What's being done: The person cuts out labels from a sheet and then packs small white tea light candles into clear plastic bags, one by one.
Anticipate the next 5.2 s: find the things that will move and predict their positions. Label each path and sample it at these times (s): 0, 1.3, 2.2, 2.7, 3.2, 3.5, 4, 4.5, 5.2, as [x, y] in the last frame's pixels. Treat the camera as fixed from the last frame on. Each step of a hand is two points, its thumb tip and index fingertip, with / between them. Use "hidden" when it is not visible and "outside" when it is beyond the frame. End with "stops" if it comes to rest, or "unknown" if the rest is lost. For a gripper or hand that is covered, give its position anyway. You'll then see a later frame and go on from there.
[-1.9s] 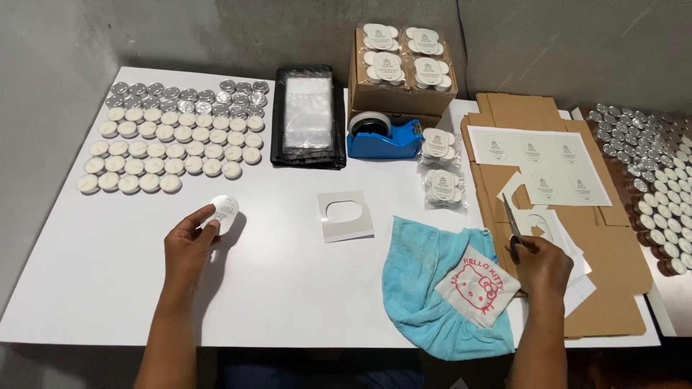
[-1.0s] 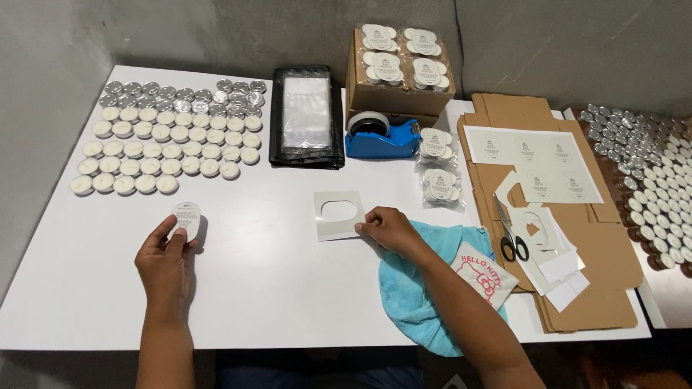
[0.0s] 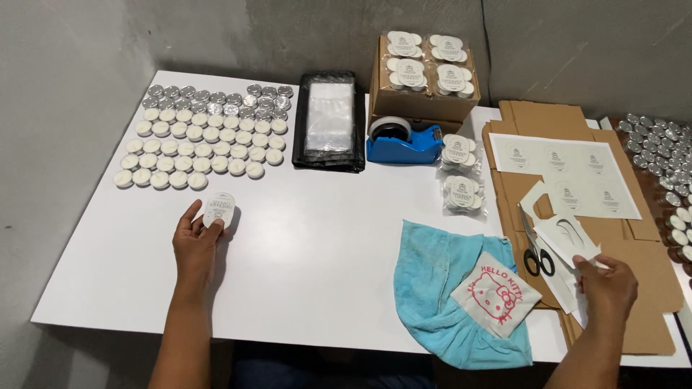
white oval label: [218, 211] [412, 201] [465, 191] stops
blue Hello Kitty cloth: [463, 294] [463, 294] [463, 294] [463, 294] [463, 294] [463, 294] [447, 307] [472, 282] [462, 238]
white tea light candle: [198, 182] [198, 182] [198, 182] [198, 182] [197, 179] [202, 184] [276, 208] [359, 226] hidden
left hand: [220, 222]/[200, 203] [320, 229]/[318, 207] [216, 208]/[208, 201] [207, 185]/[187, 176] [208, 184]/[190, 171] [210, 190]/[198, 177] [281, 217]/[271, 201] [361, 235]/[359, 217] [359, 235]/[362, 219]
right hand: [576, 259]/[596, 259] [429, 213]/[427, 211] [459, 212]/[464, 220] [404, 246]/[414, 233] [403, 246]/[413, 230] [399, 249]/[411, 228] [389, 254]/[390, 243] [382, 228]/[374, 222] [372, 233]/[366, 224]

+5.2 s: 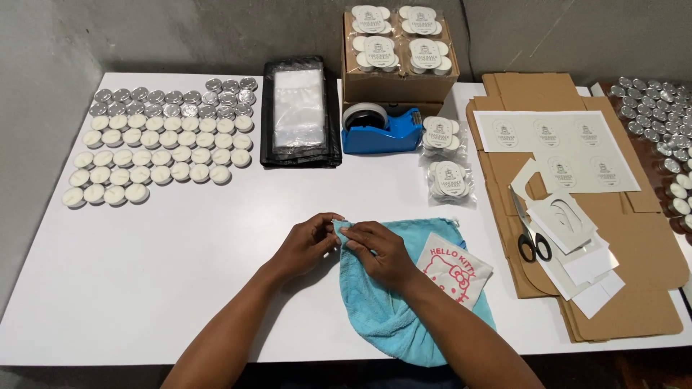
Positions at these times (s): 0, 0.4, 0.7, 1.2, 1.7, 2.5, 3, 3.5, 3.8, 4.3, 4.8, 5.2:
blue Hello Kitty cloth: [413, 287] [414, 304] [408, 297] [413, 292] [412, 273] [401, 265] [409, 276] [415, 311] [425, 321] [475, 333] [483, 336] [482, 334]
white tea light candle: hidden hidden hidden hidden hidden hidden hidden [340, 226] [345, 229] [362, 180] [395, 168] [401, 169]
left hand: [337, 238]/[340, 221] [341, 241]/[344, 220] [343, 244]/[346, 222] [343, 243]/[342, 224] [344, 248]/[346, 228] [344, 239]/[343, 226] [349, 245]/[350, 229] [345, 236]/[343, 224] [352, 237]/[346, 222] [366, 192]/[358, 173] [398, 175]/[389, 153] [401, 178]/[395, 153]
right hand: [348, 238]/[341, 229] [349, 233]/[342, 223] [351, 229]/[346, 218] [346, 245]/[339, 233] [351, 234]/[344, 222] [350, 237]/[341, 226] [356, 228]/[345, 215] [354, 237]/[348, 222] [356, 245]/[356, 240] [396, 246]/[395, 239] stops

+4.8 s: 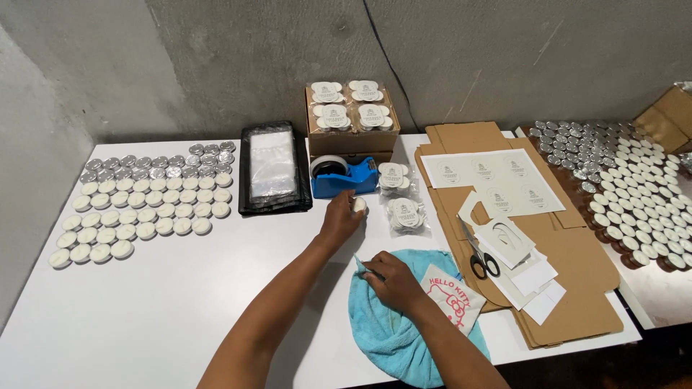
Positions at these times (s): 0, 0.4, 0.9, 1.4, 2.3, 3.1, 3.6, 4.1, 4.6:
blue Hello Kitty cloth: [414, 313] [415, 314] [415, 306] [408, 289] [404, 285] [409, 298] [408, 311] [387, 303] [384, 303]
white tea light candle: [121, 250] [121, 250] [121, 250] [121, 250] [122, 244] [174, 248] [257, 251] [315, 255] [313, 258]
left hand: [361, 211]/[352, 192] [365, 213]/[357, 192] [320, 234]/[313, 216] [232, 245]/[222, 234] [134, 247]/[109, 242] [183, 252]/[167, 244] [259, 261]/[253, 243] [314, 269]/[313, 250] [319, 266]/[314, 255]
right hand: [363, 272]/[362, 266] [364, 271]/[362, 267] [365, 275]/[363, 264] [370, 271]/[366, 261] [371, 271]/[366, 261] [363, 273]/[360, 263] [352, 261]/[345, 257] [335, 249]/[326, 244] [325, 262]/[314, 251]

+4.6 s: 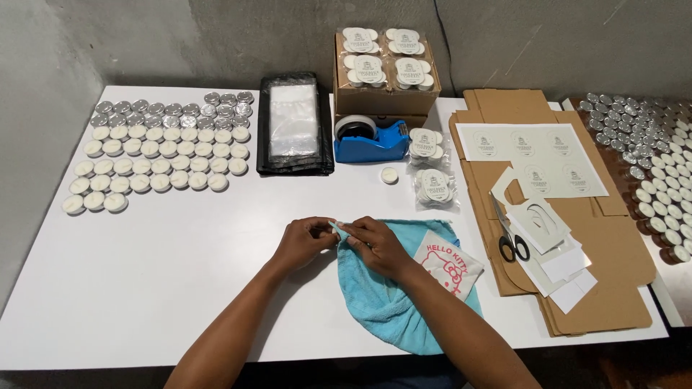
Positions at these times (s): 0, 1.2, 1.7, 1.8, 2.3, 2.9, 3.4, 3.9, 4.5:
blue Hello Kitty cloth: [408, 284] [410, 282] [411, 283] [412, 283] [440, 287] [442, 289] [439, 285] [440, 280] [435, 271]
white tea light candle: [334, 229] [342, 227] [343, 229] [343, 229] [341, 219] [363, 180] [366, 176] stops
left hand: [341, 239]/[335, 227] [345, 237]/[339, 219] [345, 240]/[342, 222] [345, 240]/[340, 221] [341, 231]/[331, 208] [364, 191]/[356, 168] [367, 187]/[361, 166] [327, 209]/[319, 190] [221, 209]/[209, 202]
right hand: [348, 236]/[338, 224] [353, 230]/[346, 229] [354, 229]/[350, 241] [356, 231]/[356, 245] [404, 241]/[405, 252] stops

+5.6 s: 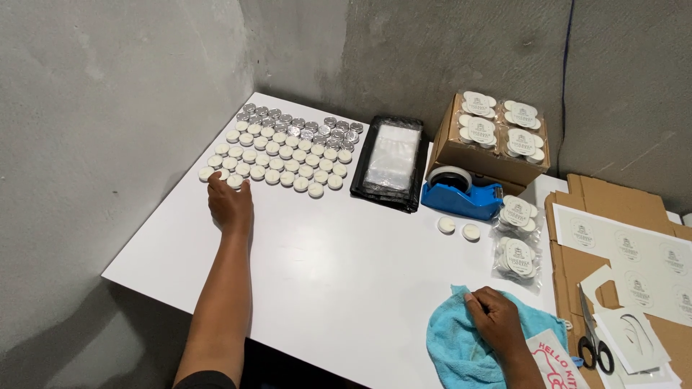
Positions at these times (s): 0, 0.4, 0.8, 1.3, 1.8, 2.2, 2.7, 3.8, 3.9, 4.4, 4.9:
blue Hello Kitty cloth: [495, 346] [496, 346] [493, 349] [491, 355] [483, 357] [468, 348] [465, 345] [463, 347] [462, 346] [465, 343] [467, 344]
white tea light candle: [235, 182] [241, 185] [282, 193] [349, 221] [397, 261] [402, 272] hidden [401, 259] [400, 260] [402, 263] [405, 267]
left hand: [245, 183]/[219, 176] [248, 189]/[225, 177] [290, 199]/[272, 178] [351, 229]/[346, 209] [397, 274]/[399, 252] [403, 283]/[402, 269] [398, 282]/[404, 267] [405, 269]/[398, 256] [404, 270]/[397, 258] [406, 276]/[402, 262] [408, 282]/[403, 267]
right hand: [467, 297]/[470, 312] [466, 296]/[470, 312] [452, 297]/[453, 299] [442, 295]/[439, 286] [433, 285]/[426, 280] [419, 276]/[411, 262] [416, 285]/[407, 269] [411, 280]/[402, 279] [409, 283]/[401, 276] [414, 281]/[410, 264] [413, 277]/[406, 267]

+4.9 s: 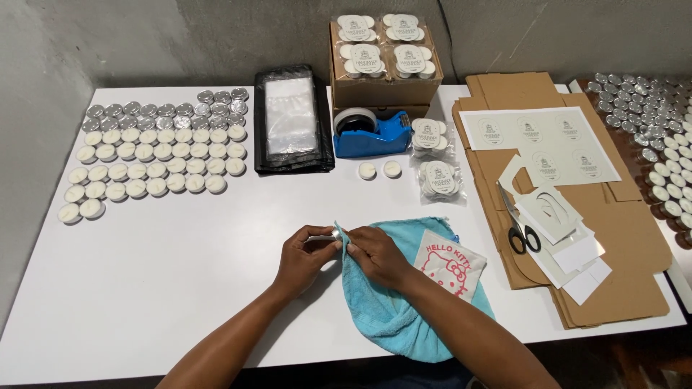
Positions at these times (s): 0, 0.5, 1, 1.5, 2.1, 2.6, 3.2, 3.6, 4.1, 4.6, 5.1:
blue Hello Kitty cloth: [413, 285] [414, 286] [430, 286] [447, 282] [456, 283] [455, 282] [455, 284] [454, 278] [443, 254] [421, 246] [425, 245]
white tea light candle: [336, 233] [340, 237] [324, 227] [303, 205] [383, 187] [399, 186] stops
left hand: [343, 248]/[334, 234] [346, 253]/[338, 236] [328, 239]/[321, 221] [305, 218]/[292, 199] [383, 198]/[375, 175] [399, 195]/[394, 170] [332, 213]/[324, 193] [259, 219]/[249, 203] [174, 219]/[161, 211] [107, 213]/[76, 211] [105, 208]/[81, 206]
right hand: [345, 242]/[336, 234] [350, 240]/[338, 238] [371, 252]/[374, 251] [411, 240]/[419, 247] [431, 235]/[441, 241] [431, 236]/[441, 242] [430, 236]/[439, 243] [432, 237]/[436, 239] stops

